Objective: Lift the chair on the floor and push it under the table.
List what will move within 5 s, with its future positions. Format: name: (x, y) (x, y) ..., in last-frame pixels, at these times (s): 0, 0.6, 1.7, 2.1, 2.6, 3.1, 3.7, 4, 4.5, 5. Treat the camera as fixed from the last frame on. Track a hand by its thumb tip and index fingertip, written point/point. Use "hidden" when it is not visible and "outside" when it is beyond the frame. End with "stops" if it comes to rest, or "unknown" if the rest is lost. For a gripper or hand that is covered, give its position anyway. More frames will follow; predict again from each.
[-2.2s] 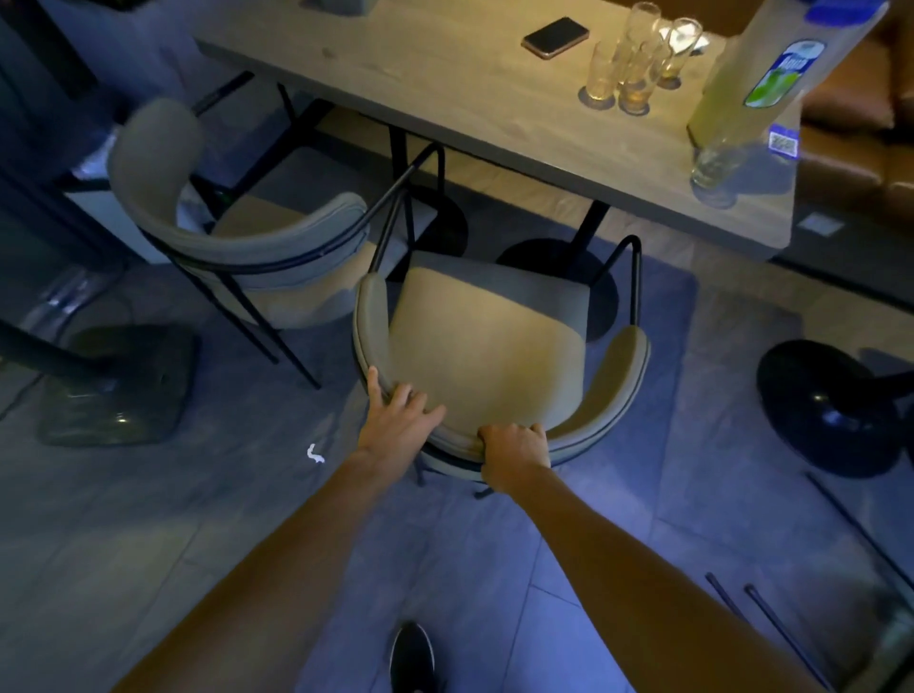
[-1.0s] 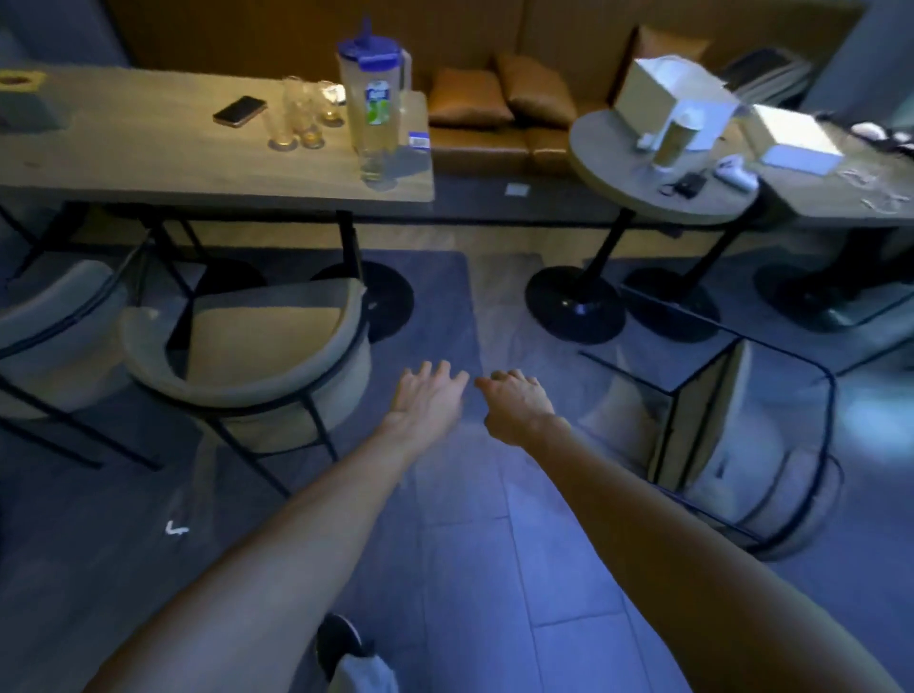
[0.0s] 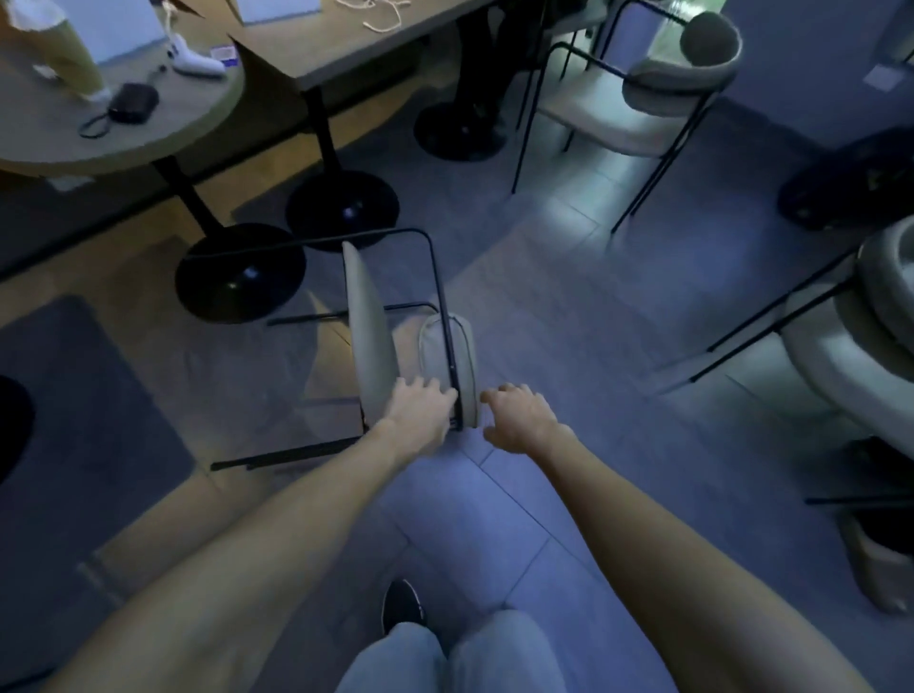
beige padded armchair with black metal frame: (386, 343) (423, 301) (381, 305) (356, 307) (329, 363) (234, 438) (167, 484) (103, 497) (2, 551) outside
left hand: (443, 414)/(441, 398) (481, 341)/(485, 331) (438, 356)/(458, 334) (413, 357)/(438, 323) (377, 403)/(398, 358) (260, 477)/(283, 415) (190, 523)/(187, 466) (106, 564)/(123, 495) outside outside
right hand: (488, 424)/(489, 400) (503, 361)/(505, 352) (434, 367)/(467, 345) (411, 363)/(450, 329) (378, 405)/(416, 358) (259, 478)/(303, 421) (189, 532)/(204, 467) (139, 561)/(155, 481) outside/(0, 593) outside

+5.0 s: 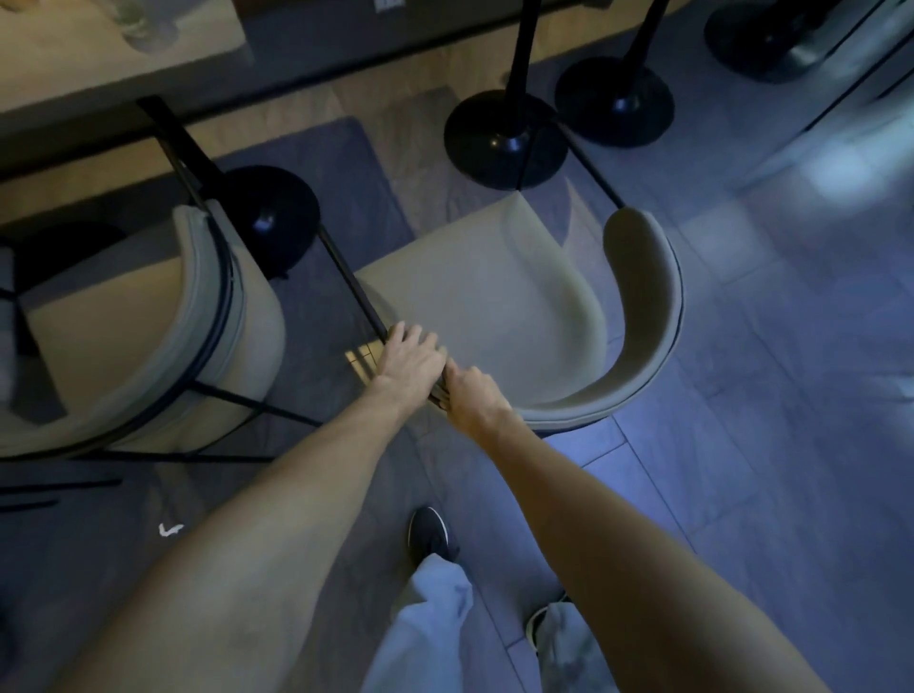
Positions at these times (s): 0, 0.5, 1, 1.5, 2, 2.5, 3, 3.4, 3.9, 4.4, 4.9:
beige padded armchair with black metal frame: (493, 307) (490, 298) (479, 297) (467, 280) (426, 253) (391, 225) (362, 207) (362, 207) (364, 203) (380, 177) (380, 177)
left hand: (424, 362)/(435, 348) (501, 422)/(496, 359) (598, 423)/(557, 391) (588, 380)/(545, 375) (523, 304)/(484, 303) (477, 225)/(441, 230) (443, 181)/(415, 193) (441, 179)/(414, 189) (436, 179)/(410, 184) (386, 169)/(347, 176) (142, 318)/(65, 305)
right hand: (457, 392)/(450, 359) (506, 424)/(504, 369) (643, 419)/(599, 384) (612, 354)/(577, 352) (546, 280)/(516, 284) (498, 209)/(474, 220) (467, 170)/(447, 181) (468, 168)/(446, 178) (464, 169)/(444, 171) (462, 146)/(414, 120) (275, 263)/(197, 237)

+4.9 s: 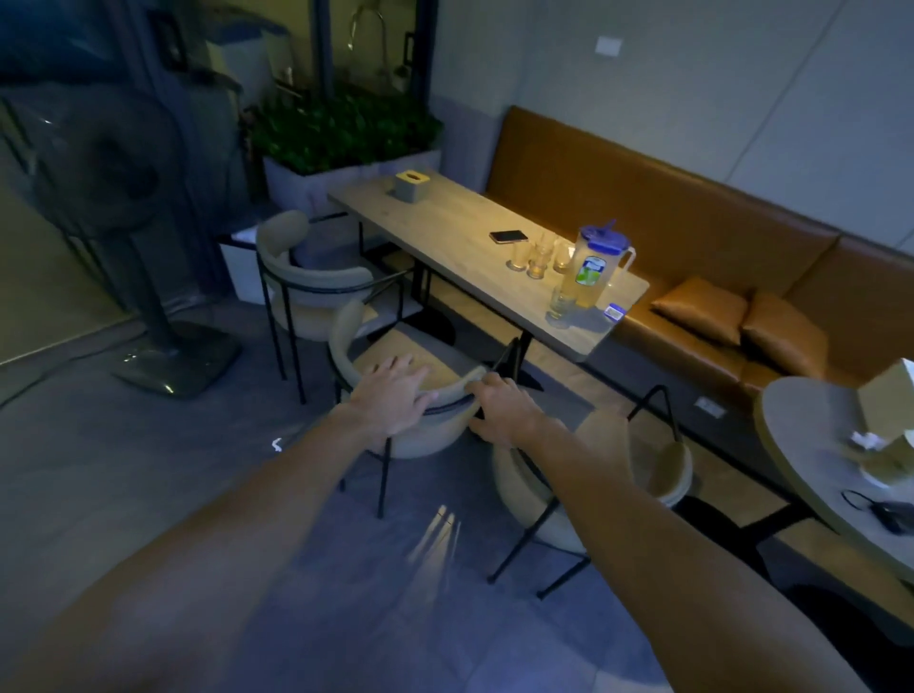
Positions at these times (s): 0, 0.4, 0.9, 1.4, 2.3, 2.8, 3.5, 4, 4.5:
beige padded armchair with black metal frame: (331, 293) (331, 293) (331, 293) (331, 293) (341, 296) (328, 293) (308, 289) (308, 279) (300, 277)
left hand: (434, 389)/(427, 367) (268, 335)/(272, 314) (215, 272)/(218, 260) (235, 221)/(244, 213) (263, 260)/(277, 257) (257, 262)/(257, 260) (227, 262)/(229, 259) (227, 244)/(232, 246) (218, 247)/(223, 246)
right hand: (474, 419)/(469, 389) (310, 353)/(314, 328) (248, 275)/(255, 264) (263, 228)/(274, 228) (282, 277)/(288, 278) (277, 274)/(280, 275) (252, 276)/(254, 277) (246, 260)/(247, 259) (238, 260)/(240, 259)

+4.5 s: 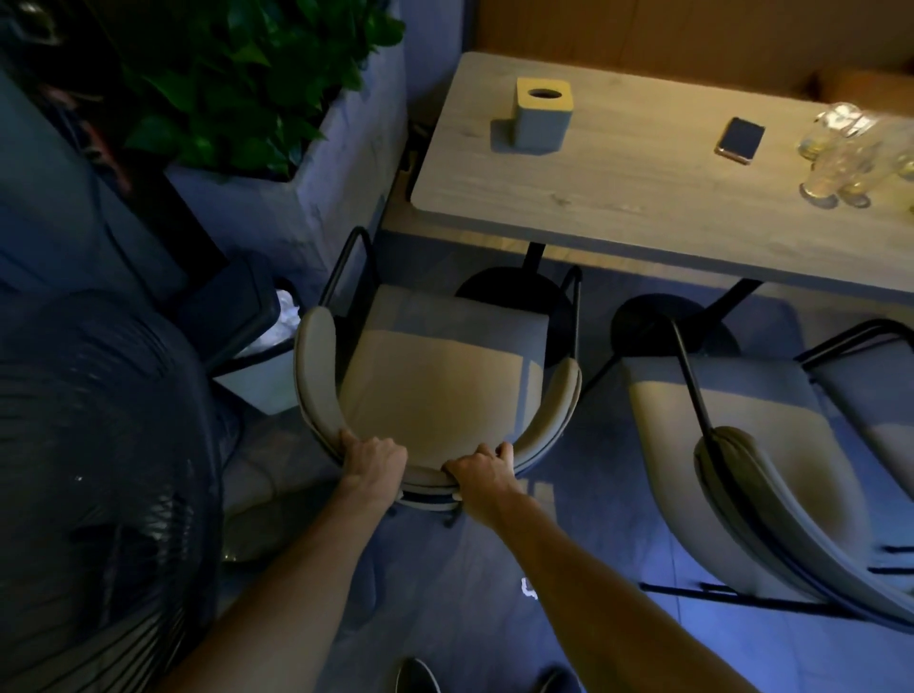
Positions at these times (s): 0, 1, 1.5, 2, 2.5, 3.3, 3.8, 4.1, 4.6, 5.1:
beige padded armchair with black metal frame: (757, 464) (757, 464) (757, 464) (757, 464) (755, 460) (745, 461) (699, 450) (672, 435) (665, 424) (666, 421)
beige padded armchair with black metal frame: (440, 380) (434, 380) (433, 379) (409, 388) stops
left hand: (394, 486)/(389, 471) (376, 480)/(384, 476) (431, 492)/(429, 472) (706, 511)/(695, 476) outside/(908, 580) (875, 608)/(860, 590) (777, 586)/(768, 562) (712, 553)/(711, 532) (688, 526)/(685, 501) (690, 523)/(686, 496)
right hand: (462, 488)/(446, 474) (453, 488)/(440, 470) (467, 497)/(462, 470) (717, 514)/(708, 463) outside (909, 629)/(885, 599) (819, 593)/(791, 581) (750, 572)/(735, 557) (719, 548)/(711, 528) (720, 544)/(710, 526)

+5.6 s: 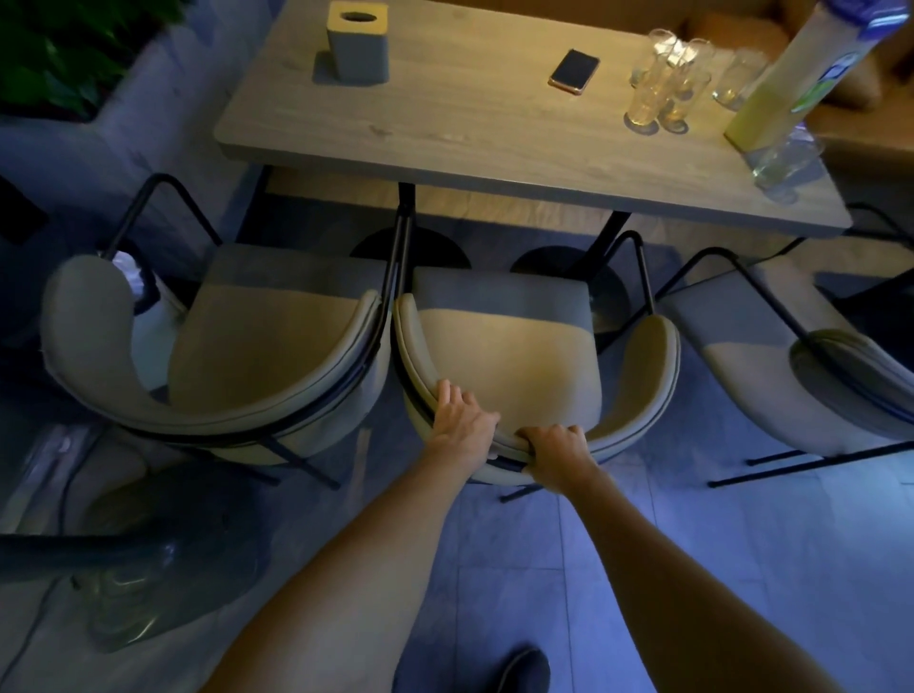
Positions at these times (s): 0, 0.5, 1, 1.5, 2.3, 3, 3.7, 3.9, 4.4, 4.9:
beige padded armchair with black metal frame: (511, 357) (509, 359) (510, 361) (495, 368) stops
beige padded armchair with black metal frame: (793, 350) (793, 350) (793, 350) (793, 350) (793, 350) (793, 350) (804, 344) (808, 346) (812, 376) (796, 394)
left hand: (497, 446)/(486, 420) (495, 449)/(488, 429) (485, 449)/(478, 427) (532, 433)/(520, 409) outside outside outside outside outside (883, 477)/(875, 478)
right hand: (526, 454)/(519, 444) (525, 454)/(518, 444) (521, 457)/(511, 449) (582, 465)/(576, 420) outside outside outside outside outside outside/(909, 496)

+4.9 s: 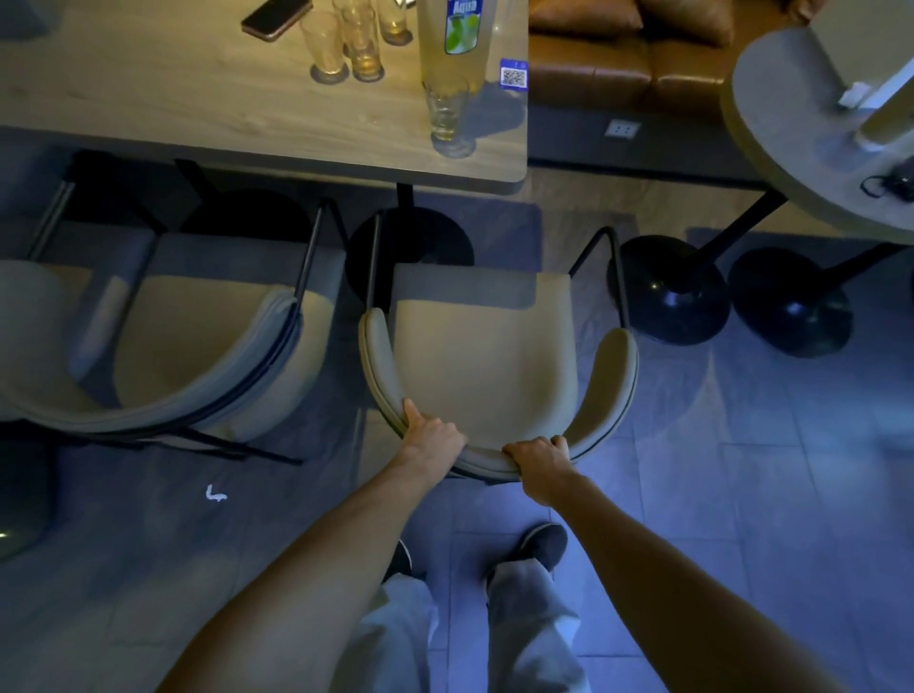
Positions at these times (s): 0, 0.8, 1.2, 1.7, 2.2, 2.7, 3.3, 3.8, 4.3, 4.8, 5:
beige padded armchair with black metal frame: (486, 357) (434, 346) (432, 340) (429, 344) (429, 345) (425, 354) (391, 371) (384, 345) stops
left hand: (433, 439)/(451, 439) (361, 429)/(385, 424) (358, 431)/(385, 415) (358, 431)/(384, 418) (388, 447)/(386, 420) (395, 455)/(390, 417) (249, 422)/(242, 386) (207, 405)/(204, 387) (214, 391)/(211, 377) (211, 389)/(210, 370) (210, 388)/(209, 366)
right hand: (530, 470)/(507, 457) (458, 454)/(441, 443) (454, 447)/(437, 436) (456, 454)/(440, 441) (453, 459)/(439, 443) (438, 452)/(439, 438) (325, 433)/(337, 417) (325, 405)/(338, 359) stops

